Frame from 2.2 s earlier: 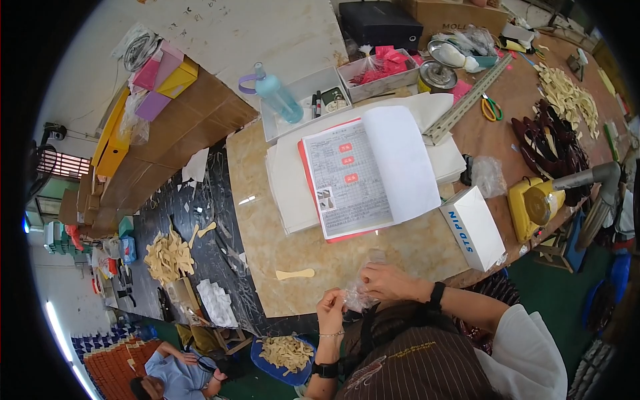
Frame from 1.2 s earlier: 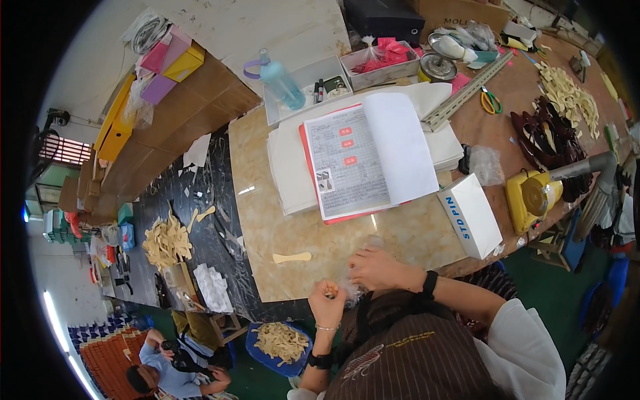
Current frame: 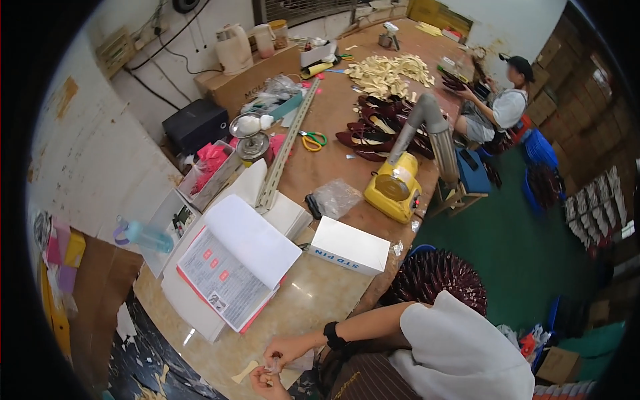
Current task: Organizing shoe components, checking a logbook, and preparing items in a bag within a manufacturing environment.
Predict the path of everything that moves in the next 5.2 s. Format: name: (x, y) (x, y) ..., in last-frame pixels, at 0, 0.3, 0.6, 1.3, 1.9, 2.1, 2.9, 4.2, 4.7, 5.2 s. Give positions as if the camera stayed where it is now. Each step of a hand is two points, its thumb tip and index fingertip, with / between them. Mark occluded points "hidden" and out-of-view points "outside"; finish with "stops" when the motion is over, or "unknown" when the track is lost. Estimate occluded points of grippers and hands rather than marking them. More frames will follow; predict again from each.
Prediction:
crumpled clear plastic bag: (276, 368) (282, 362) (284, 365) (277, 334) (285, 341) (290, 343) (293, 358) stops
left hand: (274, 371)/(266, 366) (283, 379)/(280, 376) (268, 371)/(264, 369) (274, 383)/(272, 383) (285, 336)/(270, 333) (280, 344)/(275, 345) (286, 369)/(286, 373) stops
right hand: (278, 369)/(276, 363) (271, 353)/(274, 351) (273, 355)/(275, 354) (264, 314)/(269, 315) (282, 338)/(279, 338) (286, 322)/(274, 323) (254, 310)/(246, 308) (302, 249)/(305, 252) (300, 251)/(303, 254) (289, 254)/(290, 253)

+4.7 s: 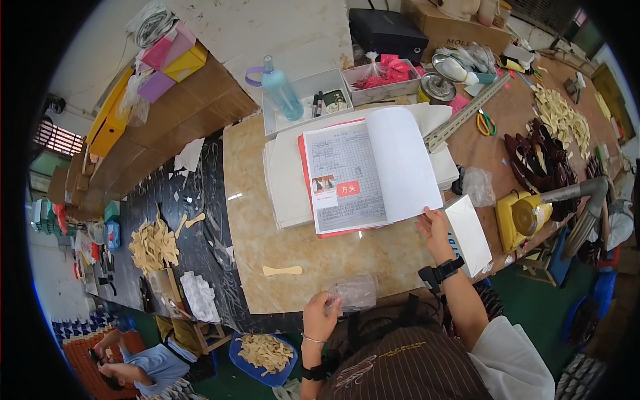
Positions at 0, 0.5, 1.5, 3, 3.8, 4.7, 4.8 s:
logbook with red backing: (367, 171) (366, 173) (351, 174) (344, 130) (339, 130) stops
white STD PIN box: (468, 234) (468, 234) (468, 234) (468, 234) (468, 234) (466, 230) (455, 230)
left hand: (339, 299)/(334, 300) (339, 298)/(333, 299) (339, 297)/(333, 297) (334, 294)/(331, 290) (334, 282)/(332, 277) (327, 299)/(307, 293) (327, 300)/(310, 291)
right hand: (426, 207)/(426, 211) (422, 204)/(423, 203) (399, 205)/(411, 187) (373, 167)/(387, 155) (474, 156)/(471, 151) (477, 218)/(486, 202) (455, 262)/(473, 227)

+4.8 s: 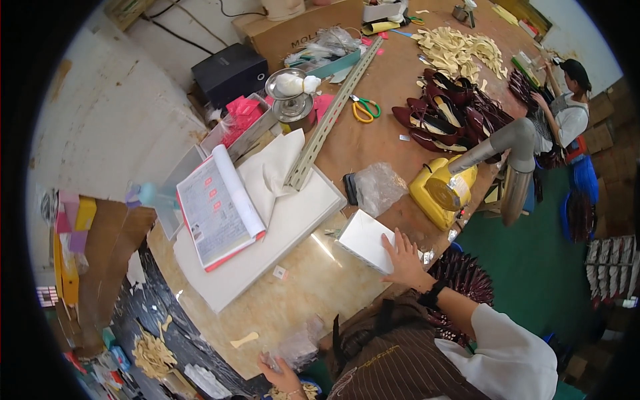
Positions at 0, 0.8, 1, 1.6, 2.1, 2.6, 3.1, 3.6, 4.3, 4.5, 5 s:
crumpled clear plastic bag: (298, 346) (286, 354) (286, 354) (286, 354) (286, 354) (286, 354) (286, 354) (286, 354) (286, 354) (286, 354) (282, 360)
white STD PIN box: (370, 242) (299, 327) (286, 339) (298, 335) (304, 331) (323, 303) (356, 237) (280, 142) (224, 50) stops
clear packet of white pins: hidden hidden hidden (293, 351) (295, 357) (247, 366) (233, 378) (251, 378) (250, 354) (256, 353) (256, 334)
left hand: (278, 359)/(262, 356) (301, 371)/(250, 346) (290, 375)/(237, 363) (283, 383)/(255, 360) (300, 361)/(274, 359) (263, 378)/(246, 366) (228, 384)/(221, 370) (226, 369)/(227, 357) (227, 336)/(222, 326) (259, 356)/(253, 349) (275, 348)/(265, 350)
right hand: (384, 273)/(386, 234) (345, 341)/(317, 315) (322, 360)/(300, 317) (318, 354)/(298, 310) (324, 349)/(313, 306) (331, 321)/(325, 289) (365, 262)/(363, 242) (271, 149)/(278, 150) (275, 234)/(272, 230) (323, 313)/(309, 300) (299, 352)/(289, 337)

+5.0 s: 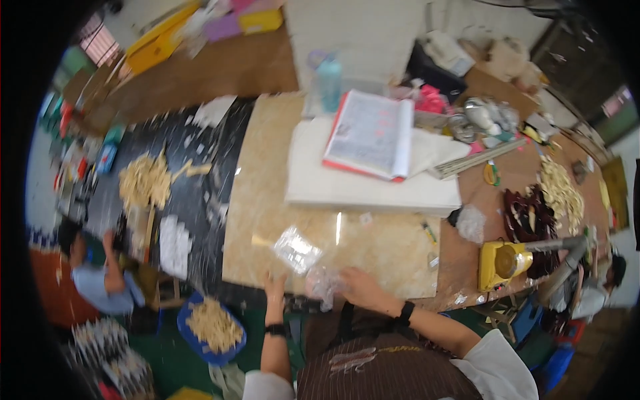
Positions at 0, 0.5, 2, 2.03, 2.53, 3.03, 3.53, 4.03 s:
crumpled clear plastic bag: (324, 284) (372, 272) hidden hidden hidden hidden hidden hidden
dark navy shoebox lid: (433, 72) (433, 72) (433, 72) (433, 72) (441, 64) (440, 63) (445, 55) (442, 66)
left hand: (285, 275)/(269, 270) (338, 249)/(343, 239) (352, 163)/(339, 151) (351, 163)/(338, 151) (347, 166)/(335, 154) stops
right hand: (338, 290)/(340, 271) (390, 276)/(388, 268) (440, 83)/(439, 86) (439, 83)/(438, 85) (442, 81)/(443, 80) (441, 79)/(444, 78) (444, 76)/(449, 70) (435, 82)/(438, 85)

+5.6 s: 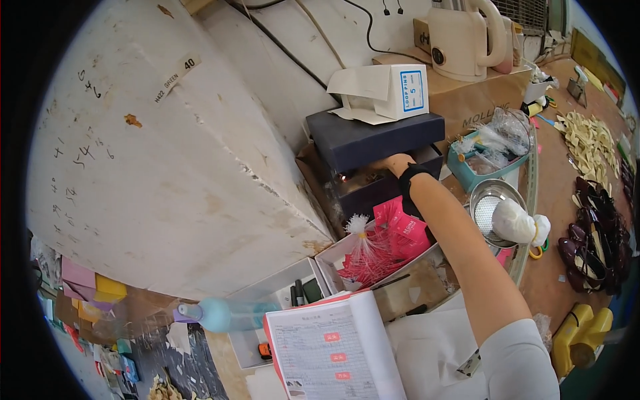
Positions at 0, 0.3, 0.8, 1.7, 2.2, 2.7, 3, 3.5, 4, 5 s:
small red shiny packet: hidden hidden hidden hidden hidden hidden (384, 161) (379, 191) hidden hidden
right hand: (361, 177)/(366, 173) (356, 175)/(361, 176) (351, 169)/(356, 176) (373, 160)/(380, 165) (377, 161)/(384, 165) (382, 156)/(389, 159) (382, 147)/(385, 152) (390, 187)/(383, 183) unknown

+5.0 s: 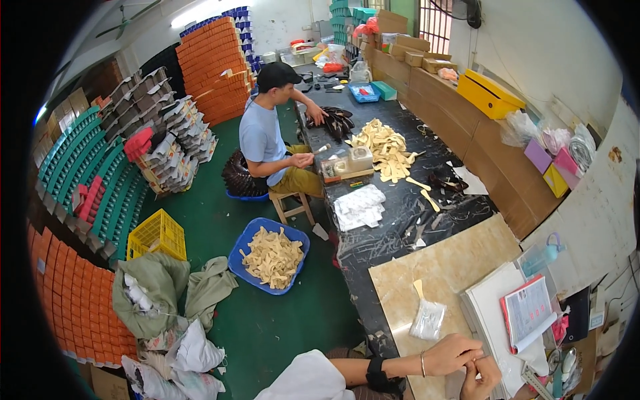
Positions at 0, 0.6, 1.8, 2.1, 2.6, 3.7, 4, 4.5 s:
small red shiny packet: hidden (372, 362) (168, 362) (138, 351) (188, 377) outside outside (242, 375)
left hand: (479, 353)/(470, 356) (365, 348)/(371, 351) outside (134, 348)/(137, 344) (183, 376)/(192, 383) outside (310, 396)/(318, 394) (230, 375)/(240, 365)
right hand: (472, 361)/(473, 356) (385, 360)/(388, 359) outside (146, 347)/(143, 338) (215, 301)/(215, 291) outside outside unknown

